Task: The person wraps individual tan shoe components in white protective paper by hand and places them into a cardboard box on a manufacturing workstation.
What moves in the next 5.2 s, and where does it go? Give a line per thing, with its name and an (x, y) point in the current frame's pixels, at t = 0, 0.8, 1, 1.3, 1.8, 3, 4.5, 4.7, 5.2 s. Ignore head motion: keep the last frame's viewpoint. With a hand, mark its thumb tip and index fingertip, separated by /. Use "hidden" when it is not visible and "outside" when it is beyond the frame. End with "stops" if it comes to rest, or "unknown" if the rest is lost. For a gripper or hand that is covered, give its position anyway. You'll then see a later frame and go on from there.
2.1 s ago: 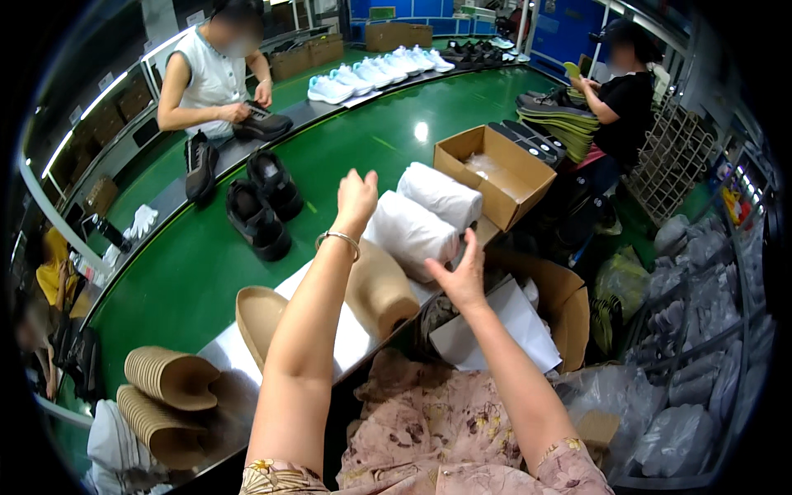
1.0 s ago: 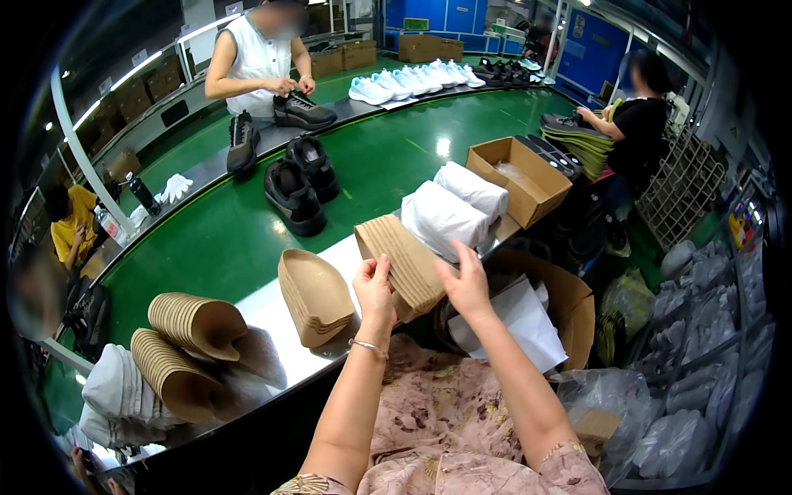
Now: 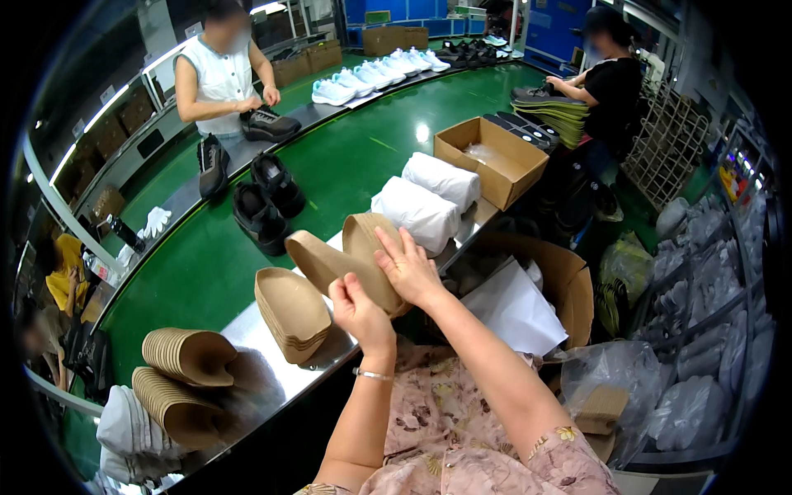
stack of tan shoe inserts: (370, 241) (385, 262) stops
tan shoe insert: (332, 266) (457, 313) (454, 345) (432, 359) (441, 355) (480, 314) hidden hidden hidden
white wrapping paper sheet: (514, 309) (514, 309) (514, 309) (496, 313) (498, 313) (512, 292) (478, 344) (474, 349) (520, 324)
left hand: (348, 274)/(360, 279) (429, 321)/(437, 328) (428, 342)/(434, 350) (410, 353)/(414, 361) (420, 350)/(425, 358) (471, 315)/(475, 318) (465, 335)/(480, 328) (468, 339)/(483, 331) (442, 323)/(446, 314)
right hand: (377, 255)/(382, 230) (488, 316)/(468, 301) (523, 323)/(524, 321) (527, 339)/(533, 326) (532, 336)/(531, 333) (508, 324)/(505, 288) (487, 367)/(511, 306) (483, 373)/(513, 309) (527, 350)/(568, 299)

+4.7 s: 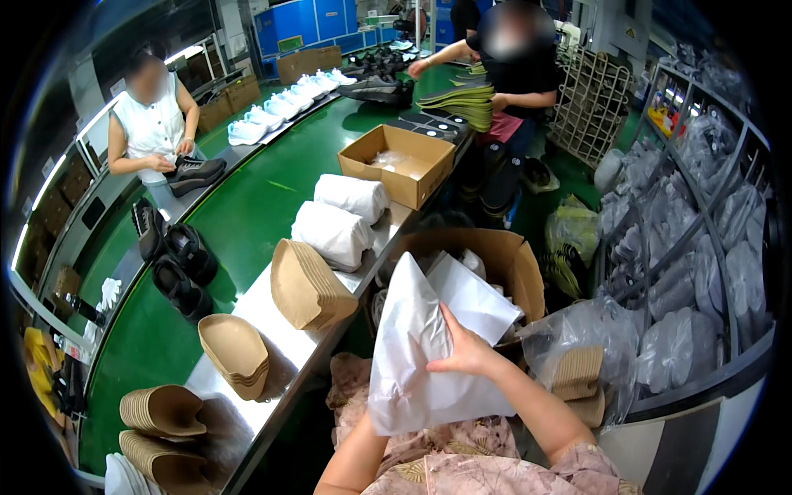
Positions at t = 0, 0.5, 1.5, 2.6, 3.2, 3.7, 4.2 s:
white wrapping paper sheet: (418, 350) (460, 316) (439, 339) (400, 303) (388, 277) (378, 271) (401, 282)
left hand: (405, 343)/(420, 331) (371, 333)/(374, 324) (389, 335)/(433, 320) (392, 312)/(415, 298) (356, 286)/(404, 268) (361, 291)/(397, 265) (353, 297)/(423, 268)
right hand: (430, 371)/(446, 303) (470, 339)/(500, 279) (476, 317)/(456, 317) (475, 316)/(465, 293) (445, 316)/(456, 308) (444, 305)/(442, 298) (436, 329)/(438, 308)

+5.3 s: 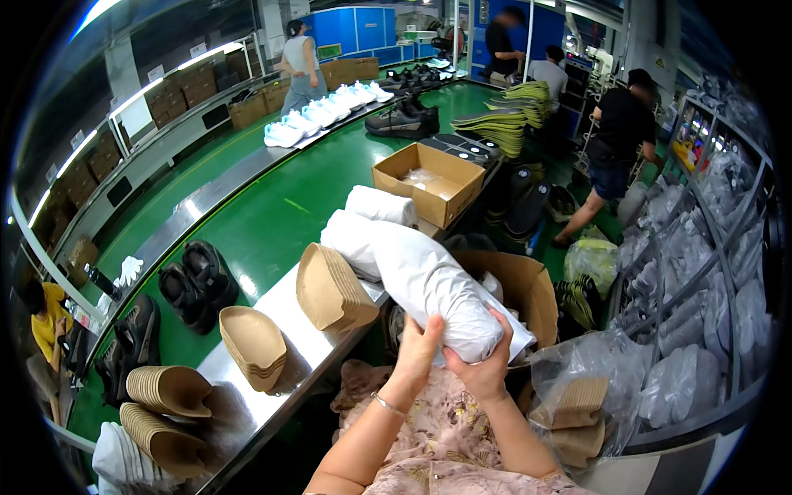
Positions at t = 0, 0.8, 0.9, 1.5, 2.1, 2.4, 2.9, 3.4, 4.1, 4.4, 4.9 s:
white wrapping paper sheet: (432, 288) (411, 283) (405, 259) (386, 175) (394, 191) (387, 187) (388, 210) (385, 204) stops
stack of tan shoe inserts: (252, 345) (252, 345) (252, 345) (252, 345) (252, 345) (252, 345) (252, 345) (252, 345) (252, 345) (253, 337) (255, 327)
left hand: (436, 313)/(421, 293) (349, 232)/(368, 239) (331, 235)/(350, 243) (315, 337)/(306, 317) (348, 165)/(352, 177) (348, 165)/(349, 176) (360, 193)/(357, 204) (338, 169)/(324, 172) (235, 348)/(227, 334) (254, 350)/(239, 340) (275, 353)/(256, 338)
right hand: (444, 352)/(493, 309) (435, 314)/(453, 278) (434, 289)/(447, 258) (405, 205)/(426, 174) (409, 222)/(427, 181) (398, 205)/(418, 178) (397, 231)/(418, 204) (415, 234)/(438, 201) (342, 332)/(339, 326) (264, 340)/(267, 340) (263, 332)/(267, 338)

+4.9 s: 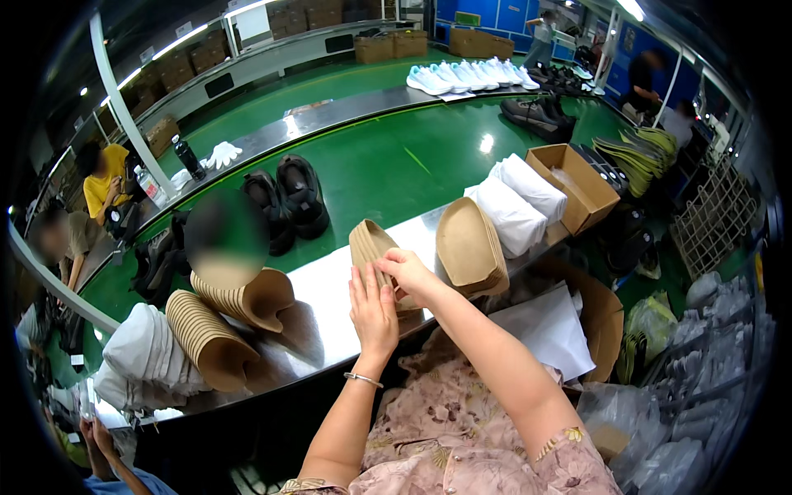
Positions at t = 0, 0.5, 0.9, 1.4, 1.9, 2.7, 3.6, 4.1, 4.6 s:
stack of tan shoe inserts: (374, 254) (377, 267) stops
tan shoe insert: hidden (405, 229) (486, 330) (513, 364) (494, 364) (498, 362) (499, 357) (538, 340) hidden
white wrapping paper sheet: (544, 329) (544, 329) (544, 329) (544, 329) (534, 334) (534, 329) (543, 332) (579, 312) (540, 358)
left hand: (389, 289)/(371, 266) (371, 281)/(360, 260) (443, 328)/(442, 306) (489, 349)/(495, 351) (472, 348)/(476, 352) (477, 346)/(479, 353) (478, 344)/(479, 349) (521, 333)/(521, 335) (535, 336)/(543, 331)
right hand: (380, 262)/(379, 270) (417, 253)/(417, 253) (519, 339)/(509, 335) (556, 365)/(552, 364) (574, 369)/(576, 377) (559, 354)/(571, 343) (573, 355)/(576, 351) (573, 357)/(575, 350) (558, 373)/(564, 352)

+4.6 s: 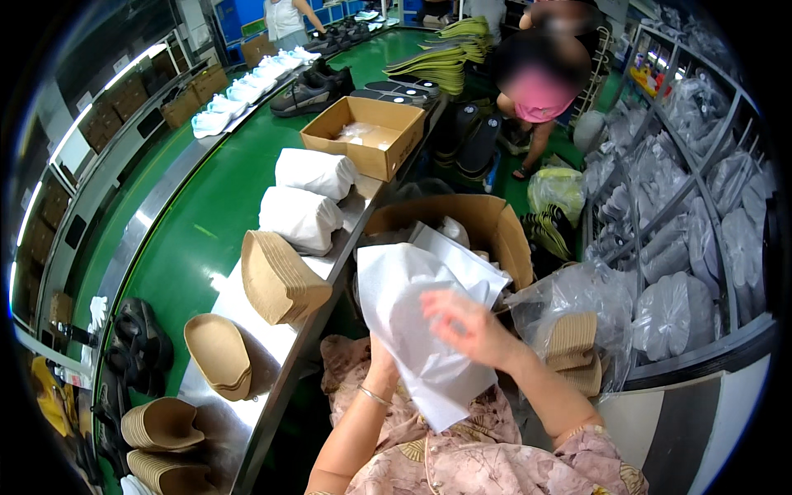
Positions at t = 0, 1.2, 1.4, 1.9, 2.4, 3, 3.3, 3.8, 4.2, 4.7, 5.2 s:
white wrapping paper sheet: (423, 324) (424, 346) (436, 345) (443, 310) (409, 324) (417, 323) (427, 324) (420, 331) (399, 304) (387, 292) (380, 290)
left hand: (399, 311)/(408, 298) (389, 320)/(418, 319) (382, 315)/(423, 319) (406, 343)/(396, 323) (376, 331)/(404, 309) (382, 343)/(410, 321) (397, 348)/(417, 321) (387, 340)/(416, 322) (377, 302)/(402, 291) (362, 294)/(394, 273) (350, 295)/(383, 265)
right hand: (434, 342)/(429, 317) (427, 361)/(434, 278) (438, 360)/(446, 280) (434, 344)/(442, 285) (441, 327)/(441, 303) (461, 319)/(438, 314) (460, 321)/(443, 314) (443, 310)/(432, 299) (449, 366)/(461, 287) (455, 328)/(476, 276) (450, 324)/(450, 317)

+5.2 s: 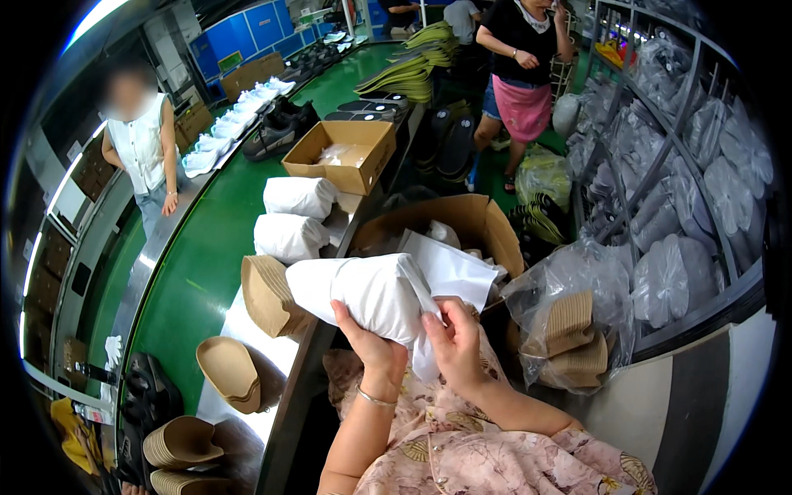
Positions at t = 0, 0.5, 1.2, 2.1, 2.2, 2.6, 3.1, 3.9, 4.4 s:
white wrapping paper sheet: (365, 296) (368, 295) (339, 291) (308, 320) (305, 324) (339, 318) (361, 363) (345, 353) (296, 203)
left hand: (333, 301)/(362, 271) (350, 305)/(377, 279) (344, 326)/(385, 289) (325, 350)/(339, 309) (336, 354)/(333, 313) (315, 353)/(277, 328) (291, 341)/(311, 330) (266, 330)/(297, 317) (266, 292)/(269, 292)
right hand: (427, 316)/(428, 309) (434, 317)/(428, 311) (445, 339)/(427, 315) (377, 375)/(385, 317) (369, 380)/(380, 322) (385, 364)/(408, 313) (416, 388)/(415, 349) (381, 381)/(387, 330) (313, 222)/(334, 187)

